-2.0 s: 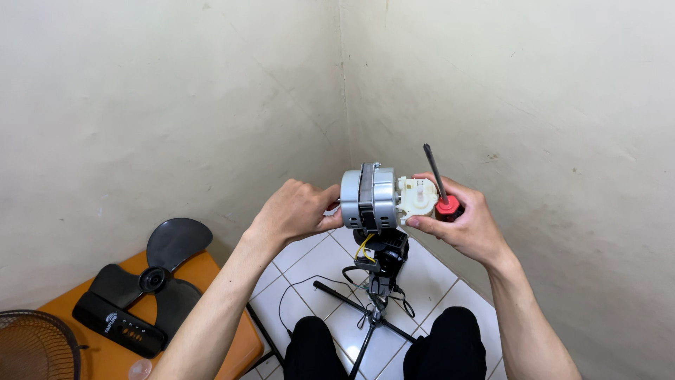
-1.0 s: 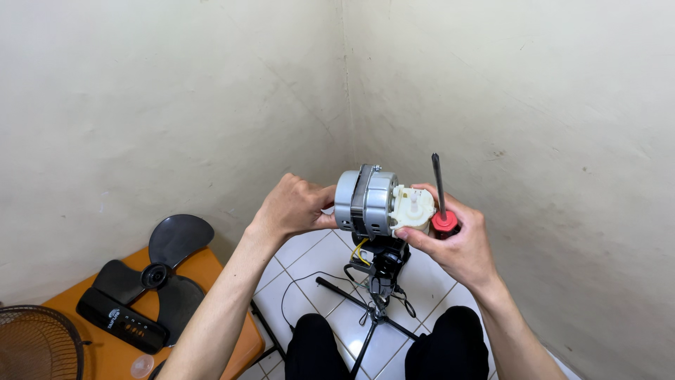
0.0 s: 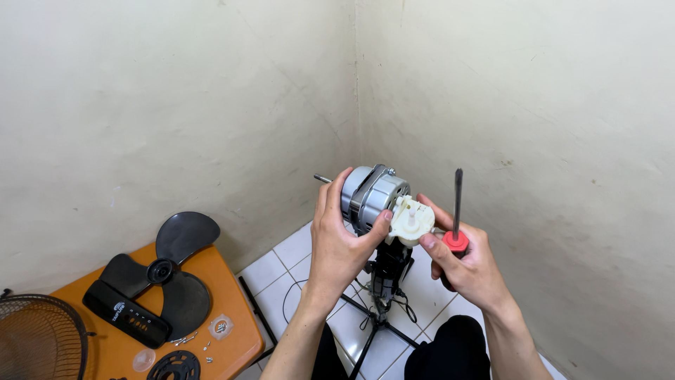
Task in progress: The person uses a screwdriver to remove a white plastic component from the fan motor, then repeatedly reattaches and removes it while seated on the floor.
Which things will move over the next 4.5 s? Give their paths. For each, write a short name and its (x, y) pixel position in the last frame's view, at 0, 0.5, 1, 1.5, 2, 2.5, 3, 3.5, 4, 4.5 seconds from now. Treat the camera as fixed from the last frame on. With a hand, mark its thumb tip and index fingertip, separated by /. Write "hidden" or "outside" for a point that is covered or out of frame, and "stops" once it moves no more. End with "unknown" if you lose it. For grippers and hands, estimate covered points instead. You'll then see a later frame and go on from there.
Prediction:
red and black screwdriver: (456, 239) (454, 231) (451, 229) (454, 223) (451, 214) (423, 213) (444, 219) (448, 211) (448, 209) (448, 201)
silver fan motor: (372, 197) (377, 195) (376, 196) (378, 191) (376, 189) (369, 172) (369, 186) (372, 188) stops
white plastic gearbox: (411, 220) (413, 218) (410, 222) (409, 219) (407, 218) (380, 205) (399, 214) (408, 206) stops
left hand: (393, 213)/(353, 169) (393, 216)/(361, 167) (387, 222)/(355, 170) (397, 233)/(363, 163) (385, 219)/(357, 161) (365, 198)/(364, 141) (361, 211)/(348, 158) (369, 218)/(342, 161) (369, 214)/(345, 161) (384, 229)/(349, 154)
right hand: (416, 232)/(415, 197) (420, 231)/(418, 214) (415, 238)/(416, 218) (415, 238)/(423, 205) (409, 238)/(413, 205) (375, 223)/(394, 195) (404, 230)/(409, 196) (413, 224)/(411, 186) (410, 223)/(412, 187) (406, 221)/(411, 184)

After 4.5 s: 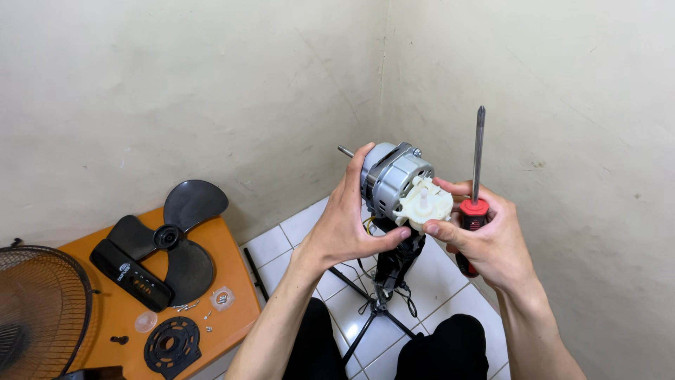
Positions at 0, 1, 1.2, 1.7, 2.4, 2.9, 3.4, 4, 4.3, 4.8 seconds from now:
red and black screwdriver: (475, 205) (470, 209) (483, 219) (482, 229) (477, 220) (473, 222) (475, 214) (447, 203) (440, 204) (474, 211)
silver fan motor: (395, 177) (389, 177) (399, 181) (404, 185) (399, 183) (397, 180) (397, 182) (386, 165) (384, 166) (388, 181)
white plastic gearbox: (426, 203) (423, 204) (433, 210) (438, 220) (432, 215) (430, 213) (432, 212) (406, 197) (399, 197) (431, 193)
left hand: (401, 229)/(370, 143) (382, 197)/(365, 146) (390, 196)/(374, 149) (385, 196)/(380, 151) (381, 194)/(376, 149) (378, 195)/(372, 151) (399, 219)/(372, 150) (390, 212)/(369, 131) (386, 216)/(363, 132) (414, 227)/(350, 149)
right hand: (426, 222)/(435, 182) (427, 224)/(435, 187) (435, 230)/(443, 187) (425, 244)/(452, 204) (421, 239)/(444, 195) (421, 238)/(442, 198) (425, 233)/(440, 197) (391, 216)/(420, 191) (381, 219)/(413, 194) (424, 220)/(452, 175)

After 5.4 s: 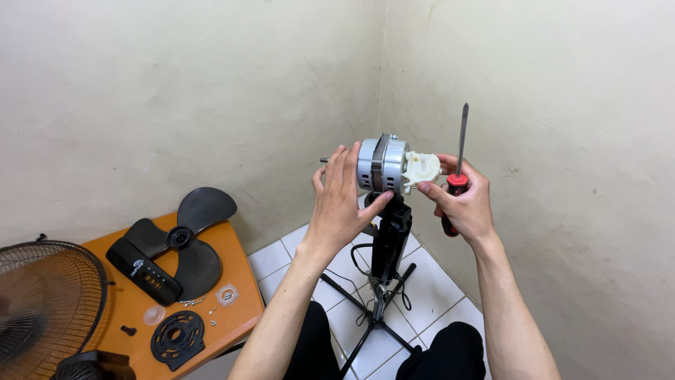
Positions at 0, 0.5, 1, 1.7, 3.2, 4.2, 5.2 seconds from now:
red and black screwdriver: (458, 179) (461, 183) (487, 231) (293, 248) (281, 253) (284, 258) (276, 269)
silver fan motor: (382, 165) (382, 165) (394, 147) stops
white plastic gearbox: (422, 169) (425, 172) (437, 158) stops
small metal screw: (213, 323) (213, 323) (213, 323) (213, 323) hidden (234, 280) hidden
left hand: (391, 197)/(356, 144) (389, 197)/(357, 145) (355, 214)/(315, 165) (227, 298)/(212, 280) (249, 276)/(243, 269) (246, 288)/(243, 279) (245, 285)/(240, 288)
right hand: (420, 186)/(433, 161) (424, 190)/(436, 162) (461, 207)/(464, 196) (283, 260)/(288, 248) (271, 261)/(282, 255) (281, 267)/(283, 255) (270, 282)/(276, 268)

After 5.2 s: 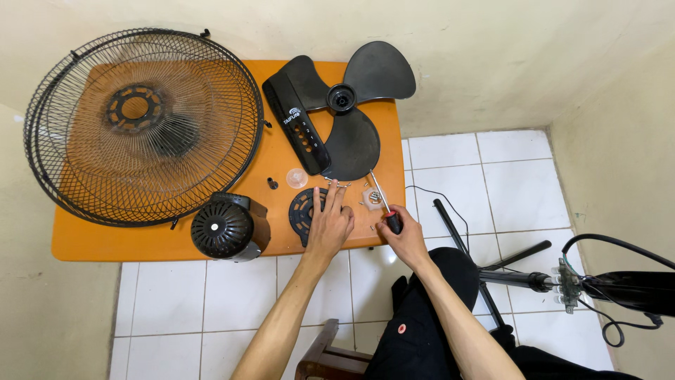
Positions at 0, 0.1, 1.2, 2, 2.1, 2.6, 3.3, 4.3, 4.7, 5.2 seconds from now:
red and black screwdriver: (389, 212) (391, 211) (448, 276) (638, 376) (653, 377) outside outside outside outside outside
small metal screw: hidden hidden (403, 223) (653, 292) outside outside outside outside outside outside
left hand: (352, 215)/(345, 216) (352, 213)/(346, 212) (398, 225)/(411, 223) (650, 299)/(660, 300) outside outside outside outside outside outside
right hand: (379, 224)/(388, 209) (382, 222)/(389, 208) (438, 284)/(446, 263) (616, 379)/(647, 357) outside/(646, 355) outside outside outside outside outside

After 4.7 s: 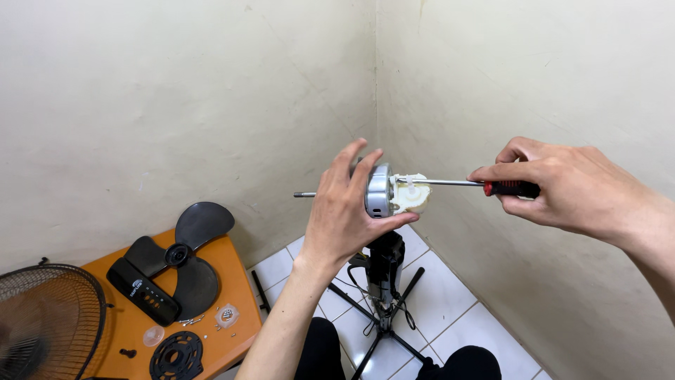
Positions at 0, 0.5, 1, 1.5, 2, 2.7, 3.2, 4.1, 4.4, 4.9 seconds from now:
red and black screwdriver: (487, 187) (483, 175) (481, 168) (480, 168) (482, 182) (471, 186) (467, 173) (471, 190) (472, 199) (469, 173)
silver fan motor: (371, 190) (368, 188) (368, 190) (365, 192) (363, 195) (357, 190) (354, 191) (357, 189) (357, 192) (357, 186)
white plastic gearbox: (410, 193) (407, 192) (407, 194) (404, 195) (401, 198) (394, 193) (392, 194) (394, 194) (394, 197) (396, 191)
small metal screw: (399, 180) (395, 180) (394, 180) (393, 181) (393, 188) (383, 183) (381, 185) (384, 185) (385, 187) (384, 179)
left hand: (416, 216)/(381, 161) (406, 213)/(378, 162) (387, 213)/(376, 162) (387, 212)/(374, 163) (387, 216)/(374, 165) (406, 204)/(368, 166) (403, 209)/(364, 170) (403, 213)/(369, 169) (404, 212)/(370, 167) (422, 211)/(365, 168)
right hand: (510, 203)/(483, 187) (498, 193)/(486, 167) (490, 187)/(487, 157) (478, 188)/(481, 157) (478, 197)/(487, 176) (468, 199)/(464, 174) (476, 186)/(474, 161) (472, 204)/(468, 177) (463, 218)/(467, 201) (483, 188)/(475, 160)

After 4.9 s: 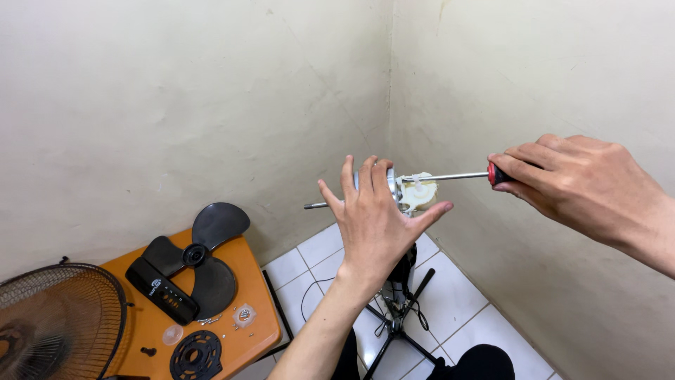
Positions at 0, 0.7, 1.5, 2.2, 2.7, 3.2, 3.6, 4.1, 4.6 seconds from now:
red and black screwdriver: (491, 174) (480, 204) (475, 205) (475, 218) (491, 208) (486, 193) (486, 181) (484, 196) (486, 213)
silver fan motor: (380, 186) (367, 184) (363, 184) (364, 183) (373, 185) (370, 189) (375, 185) (373, 192) (372, 185)
white plastic gearbox: (418, 191) (402, 206) (397, 204) (399, 204) (409, 201) (410, 196) (412, 190) (411, 198) (407, 190)
small metal screw: (405, 179) (392, 185) (390, 184) hidden hidden hidden hidden hidden hidden
left hand: (443, 211)/(387, 167) (424, 231)/(378, 168) (421, 217)/(362, 172) (423, 217)/(366, 173) (429, 217)/(358, 163) (424, 215)/(361, 168) (428, 209)/(389, 163) (426, 215)/(388, 169) (418, 214)/(386, 166)
right hand: (506, 189)/(498, 162) (486, 224)/(491, 195) (474, 221)/(478, 202) (476, 222)/(483, 232) (499, 223)/(501, 197) (484, 211)/(491, 185) (494, 203)/(506, 186) (485, 202)/(496, 207) (492, 229)/(494, 211)

